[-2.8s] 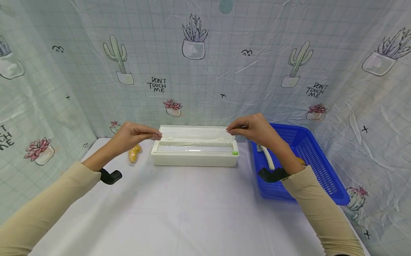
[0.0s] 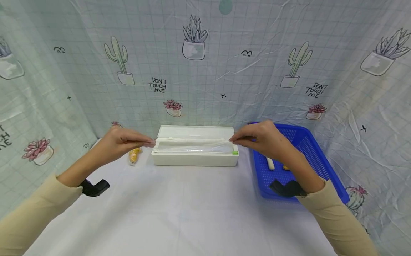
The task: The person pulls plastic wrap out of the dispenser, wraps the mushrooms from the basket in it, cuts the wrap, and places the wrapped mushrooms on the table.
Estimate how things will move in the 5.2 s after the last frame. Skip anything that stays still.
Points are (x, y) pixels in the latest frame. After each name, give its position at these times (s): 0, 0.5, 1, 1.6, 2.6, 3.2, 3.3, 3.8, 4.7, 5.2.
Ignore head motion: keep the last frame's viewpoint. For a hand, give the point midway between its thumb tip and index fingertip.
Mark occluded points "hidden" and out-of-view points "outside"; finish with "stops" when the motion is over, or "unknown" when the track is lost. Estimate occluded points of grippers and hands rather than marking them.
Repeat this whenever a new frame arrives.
clear plastic wrap sheet: (194, 145) (195, 152) (197, 178) (196, 187) stops
left hand: (147, 145) (148, 159) (154, 202) (164, 218) (158, 202) stops
right hand: (233, 143) (238, 159) (235, 206) (229, 224) (228, 220) (228, 221) (229, 221) (235, 225) (248, 216) (262, 195)

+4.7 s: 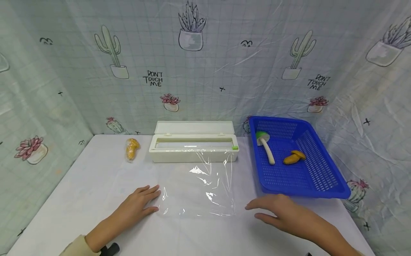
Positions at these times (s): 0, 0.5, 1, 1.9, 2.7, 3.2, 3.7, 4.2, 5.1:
right hand: (249, 215) (264, 193) (283, 162) (298, 135) (300, 130) (302, 133) (299, 143) (299, 149) (291, 152)

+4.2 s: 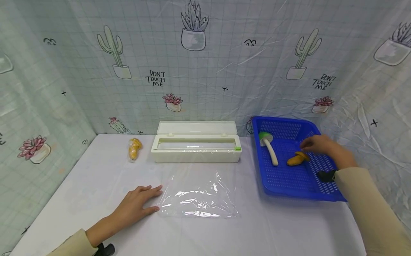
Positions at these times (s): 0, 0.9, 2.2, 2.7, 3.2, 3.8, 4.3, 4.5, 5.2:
yellow-brown toy mushroom: (298, 159) (294, 158) (297, 159) (296, 152) (297, 145) (290, 141) (281, 141) (278, 142) (272, 145)
right hand: (303, 150) (295, 153) (294, 154) (289, 149) (289, 142) (281, 138) (273, 140) (271, 142) (265, 145)

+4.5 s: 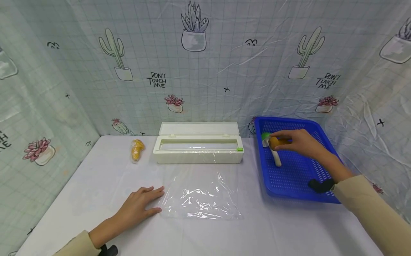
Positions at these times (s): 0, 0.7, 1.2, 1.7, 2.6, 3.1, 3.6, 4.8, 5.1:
yellow-brown toy mushroom: (279, 144) (273, 147) (269, 150) (267, 153) (260, 156) (259, 157) (255, 159) (221, 181) (212, 187)
right hand: (273, 143) (267, 146) (263, 149) (260, 153) (254, 154) (255, 156) (249, 158) (210, 178) (202, 184)

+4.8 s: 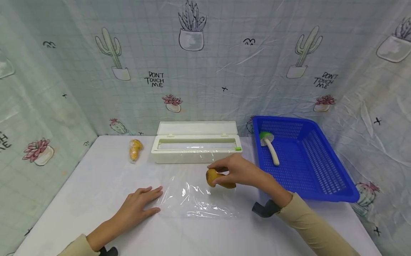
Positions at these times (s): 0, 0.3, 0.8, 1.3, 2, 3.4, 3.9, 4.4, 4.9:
clear plastic wrap sheet: (197, 188) (197, 188) (197, 188) (197, 188) (197, 188) (196, 187) (197, 180) (198, 175) (200, 175)
yellow-brown toy mushroom: (220, 180) (211, 186) (195, 192) (196, 193) (198, 193) (198, 190) (198, 190) (199, 186) (200, 180)
left hand: (159, 202) (159, 201) (158, 201) (159, 202) (159, 203) (159, 215) (161, 199) (168, 172) (168, 173)
right hand: (209, 177) (200, 184) (185, 192) (187, 192) (188, 191) (234, 217) (232, 195) (229, 172) (237, 173)

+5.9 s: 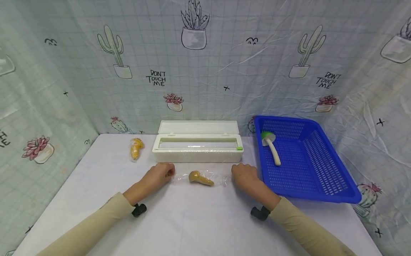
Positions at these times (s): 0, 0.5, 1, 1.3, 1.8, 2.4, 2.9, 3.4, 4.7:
clear plastic wrap sheet: (201, 174) (201, 175) (199, 176) (198, 182) stops
yellow-brown toy mushroom: (201, 178) (201, 179) (200, 182) (200, 189) stops
left hand: (170, 178) (170, 178) (162, 194) (161, 211) (165, 199) (159, 170) (158, 146) (158, 147) (161, 208)
right hand: (238, 176) (237, 174) (238, 190) (236, 208) (233, 209) (237, 198) (241, 151) (239, 151) (232, 211)

